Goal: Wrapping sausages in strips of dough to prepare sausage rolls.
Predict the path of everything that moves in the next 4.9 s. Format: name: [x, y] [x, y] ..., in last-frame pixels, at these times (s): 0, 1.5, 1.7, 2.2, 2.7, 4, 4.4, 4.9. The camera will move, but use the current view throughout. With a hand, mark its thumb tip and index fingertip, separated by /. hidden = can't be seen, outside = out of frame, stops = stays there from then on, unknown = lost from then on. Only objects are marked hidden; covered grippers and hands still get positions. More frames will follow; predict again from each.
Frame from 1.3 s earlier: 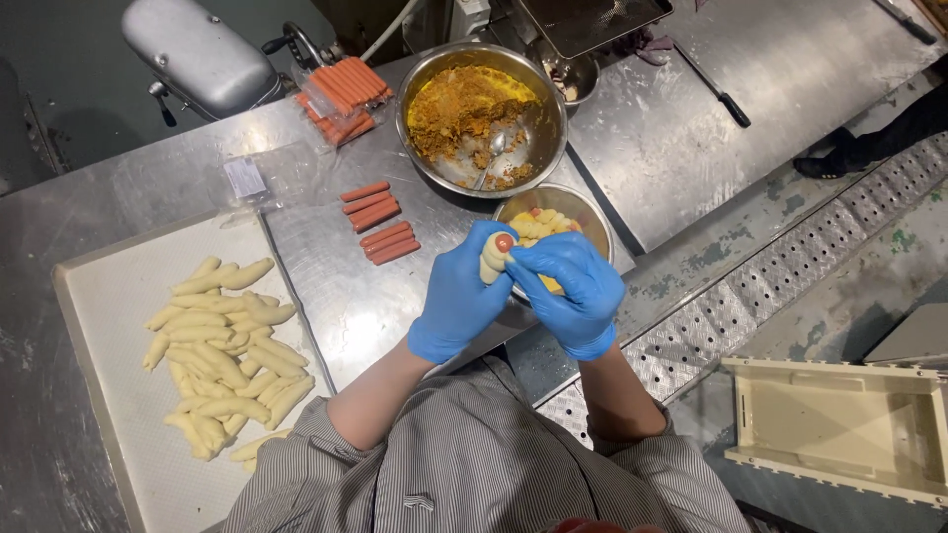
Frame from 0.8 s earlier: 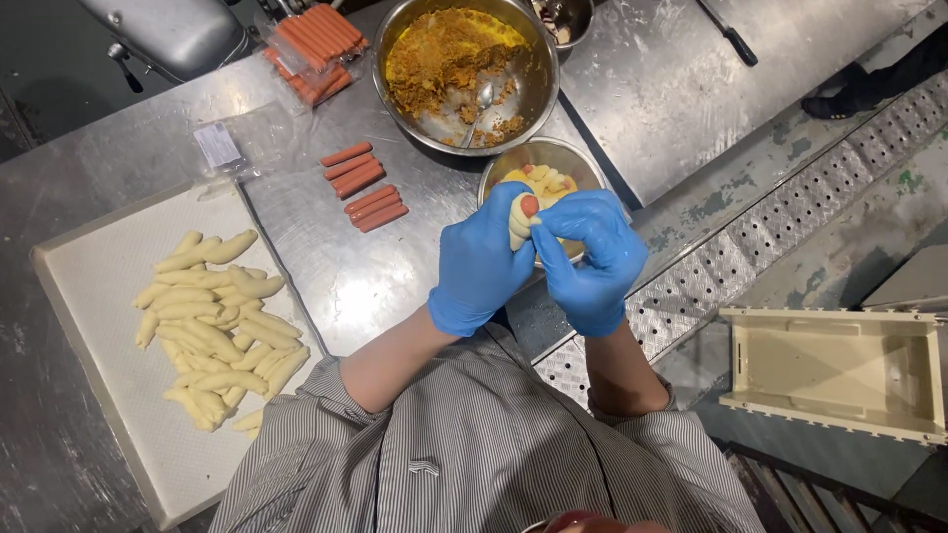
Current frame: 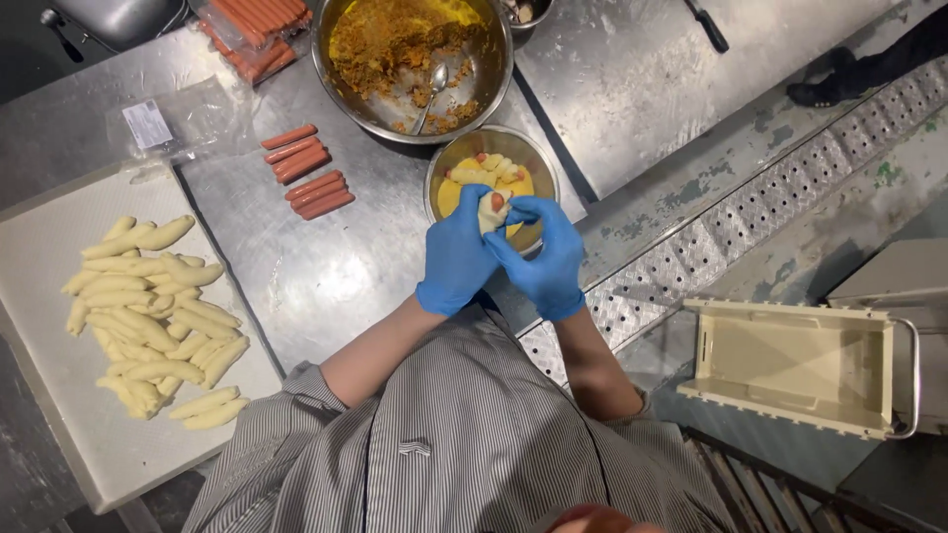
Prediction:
dough-wrapped sausage: [493, 210] [526, 225] stops
pale dough strip: [199, 274] [199, 274] [199, 274] [263, 296] [346, 324] [399, 293] [454, 309] [471, 283]
pink sausage: [289, 136] [289, 136] [289, 136] [289, 136] [289, 136] [289, 136] [333, 153] [353, 167]
left hand: [514, 222]/[490, 193] [374, 289]/[366, 297] [272, 305]/[272, 293] [215, 266]/[182, 263] [368, 320]/[365, 302] [411, 245]/[434, 258] [328, 156]/[328, 152] [353, 173]/[350, 159]
right hand: [493, 233]/[507, 218] [413, 271]/[405, 254] [381, 291]/[365, 263] [380, 299]/[367, 282] [357, 316]/[344, 272] [410, 297]/[406, 284] [451, 310]/[445, 306] [467, 277]/[472, 261]

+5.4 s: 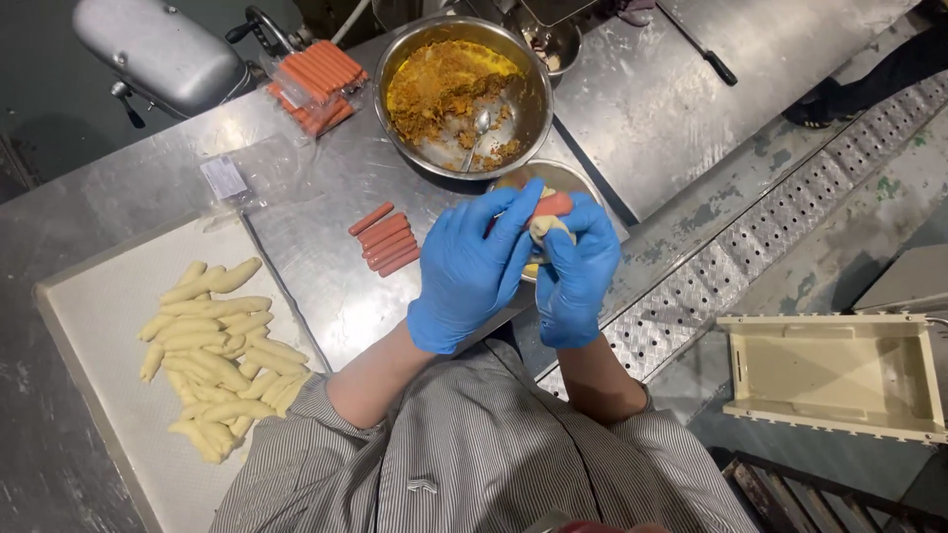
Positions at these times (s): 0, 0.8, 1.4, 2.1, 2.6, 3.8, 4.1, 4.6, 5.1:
pale dough strip: [547, 228] [520, 267] [501, 314] [495, 271] [480, 293] [465, 305] [452, 288] [460, 257] [478, 261]
pink sausage: [545, 206] [515, 265] [504, 346] [477, 286] [470, 299] [475, 313] [457, 286] [465, 254] [480, 256]
left hand: [530, 237]/[534, 188] [504, 272]/[518, 275] [498, 341]/[491, 354] [478, 300]/[470, 311] [472, 313]/[454, 314] [489, 321]/[503, 270] [456, 295]/[481, 289] [483, 269]/[487, 236] [495, 269]/[491, 233]
right hand: [556, 231]/[557, 232] [539, 282]/[520, 230] [504, 246]/[507, 269] [496, 279]/[466, 251] [484, 303]/[452, 269] [465, 291]/[462, 275] [493, 277]/[493, 261] [498, 277]/[484, 263] [492, 263]/[499, 251]

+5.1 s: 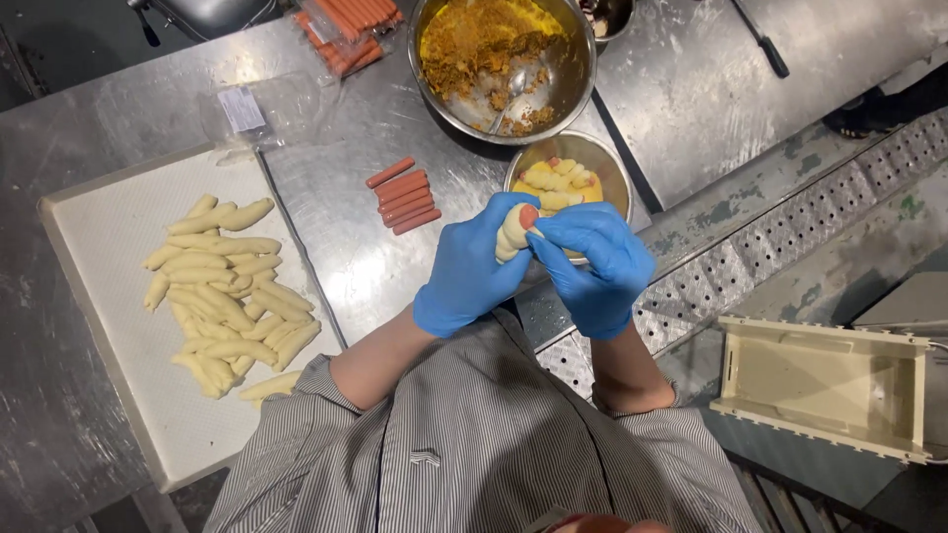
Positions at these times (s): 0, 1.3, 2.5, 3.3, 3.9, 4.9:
pale dough strip: [512, 232] [515, 226] [545, 240] [527, 218] stops
pink sausage: [517, 228] [519, 222] [545, 240] [527, 218] stops
pale dough strip: [247, 215] [247, 215] [247, 215] [247, 215] [247, 215] [412, 246]
left hand: [530, 243]/[530, 204] [539, 238]/[523, 202] [532, 216]/[527, 172] [377, 276]/[375, 283] [219, 223]/[202, 202] [414, 219]/[425, 230]
right hand: [529, 237]/[541, 224] [517, 236]/[540, 226] [561, 243]/[564, 231] [432, 273]/[425, 263] [439, 273]/[434, 264] [416, 255]/[416, 240]

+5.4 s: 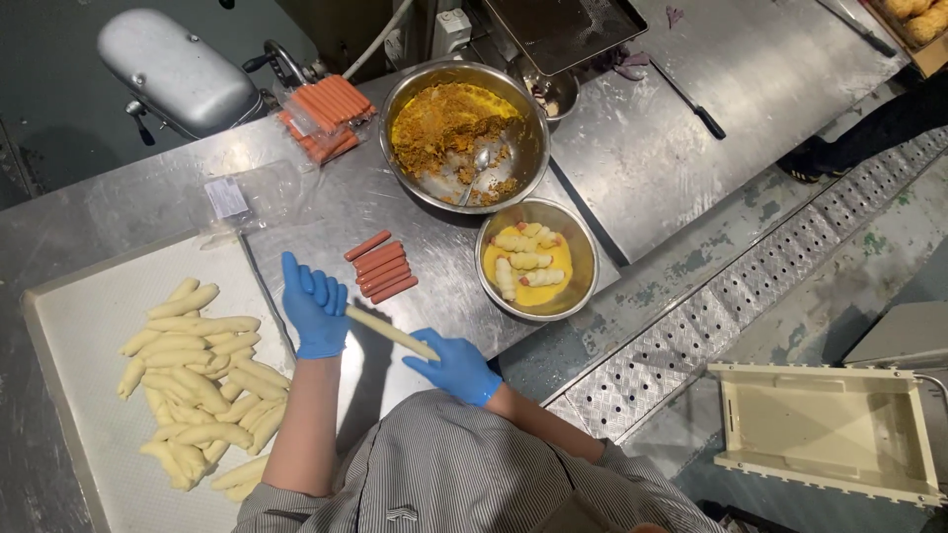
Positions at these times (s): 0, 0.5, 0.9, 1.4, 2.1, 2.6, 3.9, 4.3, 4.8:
pale dough strip: [391, 332] [441, 319] [466, 324] [488, 288] [526, 283] [517, 290] [473, 351] [422, 267] [441, 259]
pink sausage: [394, 290] [400, 288] [404, 287] [429, 245] [522, 253] [508, 280] [489, 360] [425, 256] [442, 250]
left hand: [286, 255]/[304, 294] [415, 272]/[430, 268] [407, 295]/[404, 286] [432, 256]/[422, 237] [495, 283]/[509, 255] [506, 282]/[506, 268] [454, 345]/[451, 362] [406, 266]/[413, 291] [433, 280]/[427, 290]
right hand: [411, 357]/[416, 333] [435, 334]/[428, 328] [462, 321]/[452, 324] [484, 287]/[485, 275] [519, 273]/[530, 283] [523, 294]/[512, 259] [489, 332]/[461, 332] [450, 323]/[434, 288] [453, 298]/[464, 293]

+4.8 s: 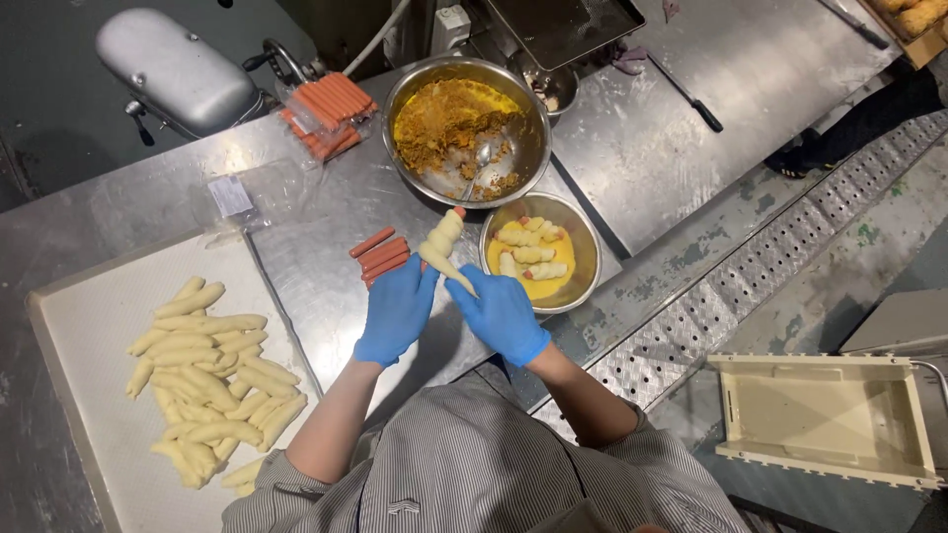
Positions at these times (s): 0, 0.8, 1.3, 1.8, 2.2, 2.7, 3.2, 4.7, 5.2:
pale dough strip: [440, 246] [459, 314] [441, 301] [435, 286] [458, 257] [493, 252] [494, 244] [546, 259] [546, 259]
pink sausage: [440, 241] [464, 308] [443, 296] [442, 280] [463, 252] [499, 246] [499, 236] [546, 259] [546, 259]
left hand: [431, 271]/[425, 281] [469, 315]/[443, 313] [443, 316]/[478, 305] [458, 301]/[465, 298] [485, 279]/[472, 205] [509, 265]/[499, 228] [513, 255]/[498, 226] [527, 277]/[520, 254] [478, 316]/[484, 301]
right hand: [451, 288]/[462, 284] [467, 291]/[454, 279] [468, 292]/[471, 277] [474, 308]/[470, 289] [479, 279]/[484, 257] [505, 260]/[522, 246] [492, 263]/[513, 245] outside/[636, 490] [585, 505]/[548, 521]

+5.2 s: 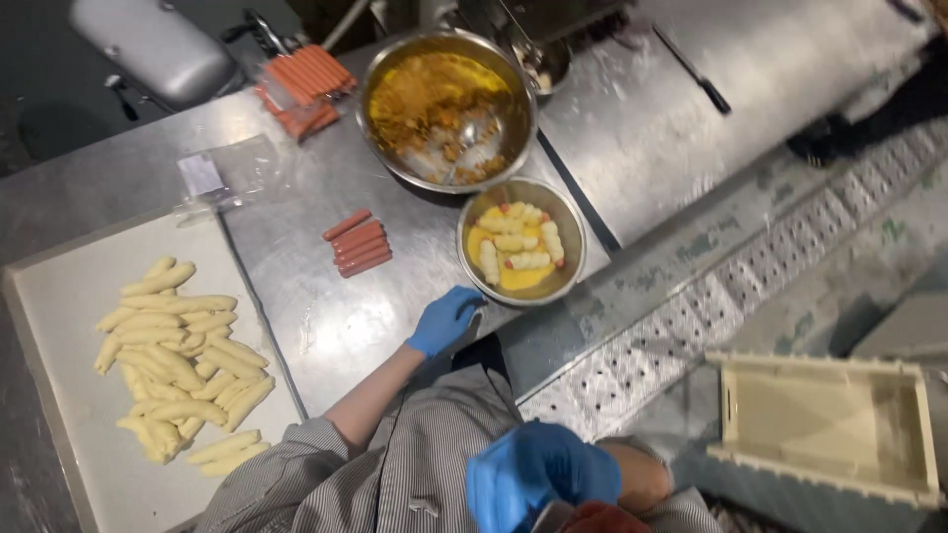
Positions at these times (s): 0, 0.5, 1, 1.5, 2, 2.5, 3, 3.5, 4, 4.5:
pale dough strip: [160, 280] [160, 280] [160, 280] [168, 287] [263, 273] [349, 309] [391, 326] [391, 318] [406, 341] [447, 321]
left hand: [473, 301]/[480, 285] [319, 319]/[322, 306] [144, 305]/[127, 300] [173, 270]/[159, 263] [294, 279]/[283, 275] [390, 295]/[403, 308] [399, 279]/[409, 292] [296, 235]/[306, 284] [391, 297]/[384, 275] [401, 273]/[398, 275]
right hand: [559, 510]/[524, 521] [396, 339]/[390, 322] [398, 340]/[394, 324] [407, 340]/[404, 326] [383, 316]/[381, 278] [390, 322]/[397, 317] [396, 324]/[403, 318] [415, 339]/[427, 333] [415, 355]/[429, 350] [445, 330]/[446, 322]

